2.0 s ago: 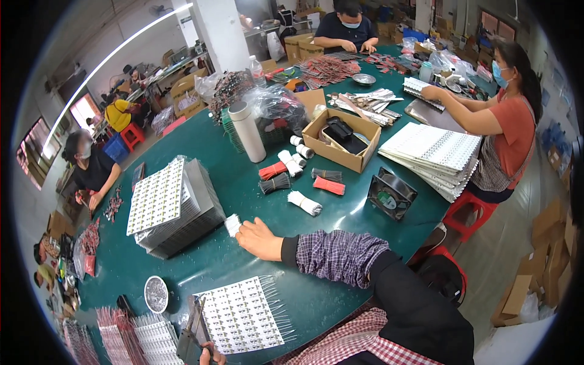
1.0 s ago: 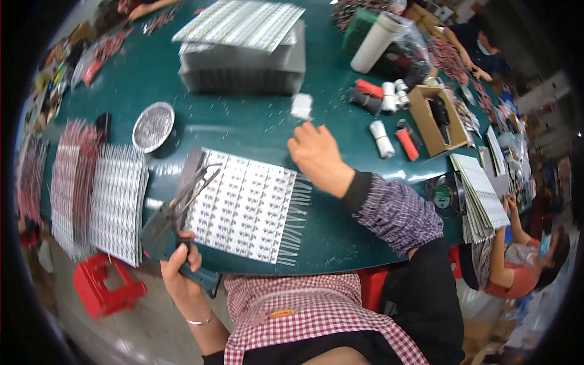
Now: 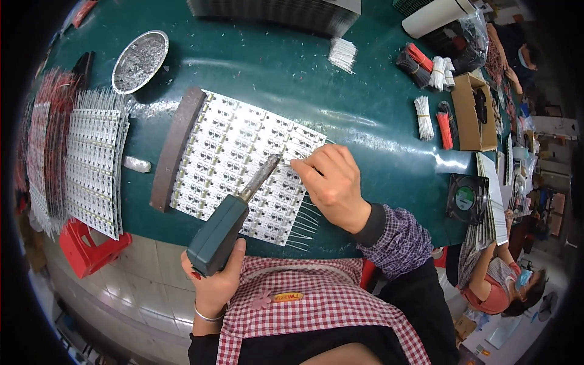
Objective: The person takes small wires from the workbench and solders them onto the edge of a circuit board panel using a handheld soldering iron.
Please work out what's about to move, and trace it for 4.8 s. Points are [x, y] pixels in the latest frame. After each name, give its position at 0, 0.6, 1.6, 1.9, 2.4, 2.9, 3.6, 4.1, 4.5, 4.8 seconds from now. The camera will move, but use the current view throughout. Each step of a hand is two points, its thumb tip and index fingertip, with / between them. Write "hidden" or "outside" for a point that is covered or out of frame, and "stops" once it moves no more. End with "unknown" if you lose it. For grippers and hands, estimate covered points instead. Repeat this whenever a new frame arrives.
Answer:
dark green soldering gun: [228, 220] [236, 219] [232, 225] [233, 225] [225, 231] [232, 231] [224, 236] [231, 236] [225, 238] [222, 240]
small bunch of short white wires: [289, 162] [289, 163] [287, 167] [287, 168] [287, 171] [285, 173] [285, 176] [283, 177] stops
left hand: [239, 244]/[225, 229] [242, 240]/[236, 237] [242, 247]/[233, 241] [240, 245]/[234, 243] [236, 251]/[224, 242] [238, 253]/[231, 247] [235, 255]/[226, 249] [237, 256]/[230, 253] [236, 259]/[228, 253] [234, 260]/[225, 250]
right hand: [305, 173]/[296, 164] [304, 174]/[296, 165] [304, 179]/[294, 168] [304, 179]/[295, 167] [301, 185]/[297, 171] [300, 185]/[295, 173] [302, 186]/[292, 175] [301, 186]/[290, 177] [301, 187]/[290, 176] [297, 193]/[292, 182]

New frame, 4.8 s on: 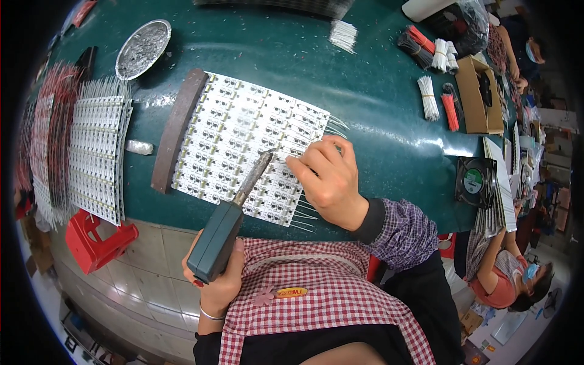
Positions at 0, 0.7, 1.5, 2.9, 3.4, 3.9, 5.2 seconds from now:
dark green soldering gun: [224, 222] [232, 222] [225, 229] [228, 230] [217, 232] [218, 223] [213, 233]
small bunch of short white wires: hidden hidden hidden hidden hidden [346, 49] [285, 173]
left hand: [236, 242]/[227, 233] [239, 244]/[232, 239] [236, 249]/[228, 242] [237, 251]/[231, 246] [235, 255]/[219, 239] [234, 248]/[218, 227] [232, 256]/[214, 235]
right hand: [301, 172]/[295, 161] [299, 174]/[295, 162] [300, 178]/[294, 166] [299, 177]/[290, 170] [300, 179]/[294, 170] [351, 55]/[354, 50] [305, 184]/[298, 177]

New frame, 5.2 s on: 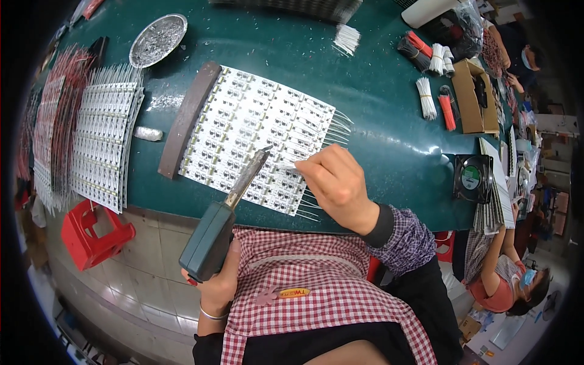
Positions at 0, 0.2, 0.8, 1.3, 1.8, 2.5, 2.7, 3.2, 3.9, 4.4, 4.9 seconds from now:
dark green soldering gun: [216, 224] [221, 223] [233, 223] [226, 229] [226, 232] [231, 231] [225, 234] [227, 235] [231, 233] [231, 233] [226, 236]
small bunch of short white wires: [291, 164] [289, 167] [288, 168] [289, 168] [287, 173] stops
left hand: [235, 247]/[217, 226] [236, 243]/[225, 233] [241, 244]/[235, 238] [237, 249]/[229, 240] [236, 253]/[229, 243] [239, 251]/[233, 246] [235, 253]/[229, 245] [235, 255]/[229, 246] [238, 253]/[232, 250] [239, 254]/[233, 250] [237, 256]/[228, 246]
right hand: [310, 176]/[304, 167] [306, 179]/[298, 168] [304, 179]/[295, 168] [306, 179]/[297, 168] [305, 188]/[296, 173] [302, 184]/[292, 174] [303, 185]/[293, 174] [304, 189]/[296, 177] stops

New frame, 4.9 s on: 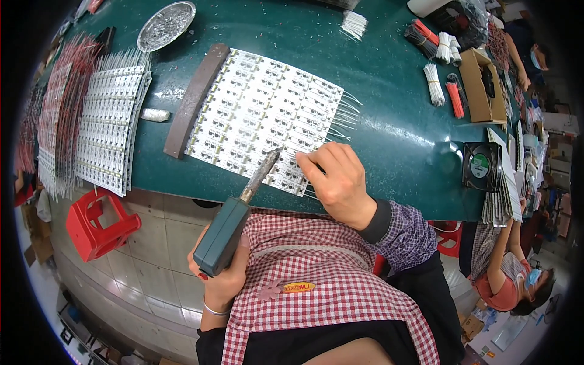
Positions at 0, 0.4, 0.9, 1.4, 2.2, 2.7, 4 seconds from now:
small bunch of short white wires: [295, 155] [298, 165] [291, 162] [292, 162] [288, 166] [288, 165] hidden
left hand: [242, 239]/[233, 228] [239, 241]/[231, 230] [243, 242]/[236, 235] [238, 244]/[232, 236] stops
right hand: [311, 171]/[301, 155] [316, 182]/[310, 165] [307, 173]/[299, 164] [309, 175]/[299, 164] [304, 181]/[297, 167] [307, 176]/[295, 166] unknown

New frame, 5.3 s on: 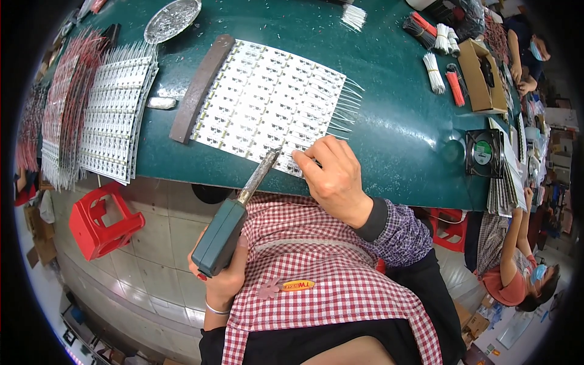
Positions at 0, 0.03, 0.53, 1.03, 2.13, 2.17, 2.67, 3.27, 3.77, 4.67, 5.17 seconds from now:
dark green soldering gun: [228, 220] [228, 220] [229, 220] [232, 219] [232, 224] [232, 224] [216, 221] [216, 213] [231, 222] [114, 163] [138, 88]
left hand: [239, 239]/[231, 229] [239, 239]/[231, 229] [240, 240]/[231, 232] [241, 242]/[234, 234] [240, 245]/[231, 237] [240, 245]/[231, 236] [236, 242]/[224, 232] [235, 235]/[223, 222] [241, 244]/[232, 235] [151, 193]/[128, 159] [162, 107]/[152, 97]
right hand: [306, 167]/[298, 155] [306, 168]/[299, 155] [303, 170]/[295, 160] [303, 170]/[296, 159] [293, 167]/[293, 166] [292, 167]/[292, 166] [294, 165]/[293, 162] [296, 172]/[295, 167] [295, 167]/[294, 165] [309, 158]/[311, 155] [351, 38]/[352, 32]

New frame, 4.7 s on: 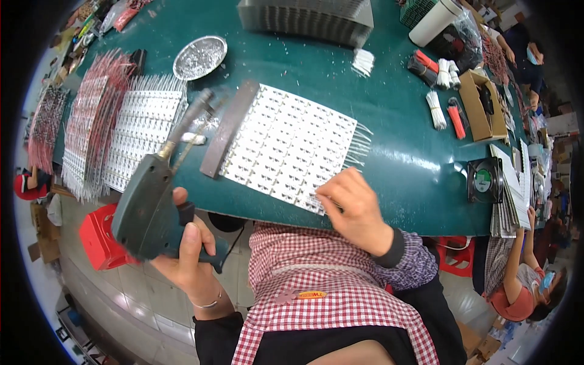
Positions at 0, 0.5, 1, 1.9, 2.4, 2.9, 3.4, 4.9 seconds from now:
dark green soldering gun: [153, 193] [170, 126] [181, 174] [229, 245] [246, 253] [251, 254] [231, 254] [260, 152]
small bunch of short white wires: hidden [354, 72] [356, 68] [301, 205] [300, 205] [300, 206] [299, 206] [311, 114]
left hand: [189, 223]/[165, 191] [193, 146]/[183, 135] [206, 190]/[197, 179] [250, 271]/[230, 249] [259, 272]/[250, 264] [260, 274]/[252, 266] [245, 272]/[233, 257] [268, 176]/[256, 161]
right hand: [323, 196]/[324, 194] [359, 81]/[360, 75] [362, 73]/[360, 72] [314, 210]/[309, 206] [317, 212]/[307, 206] unknown

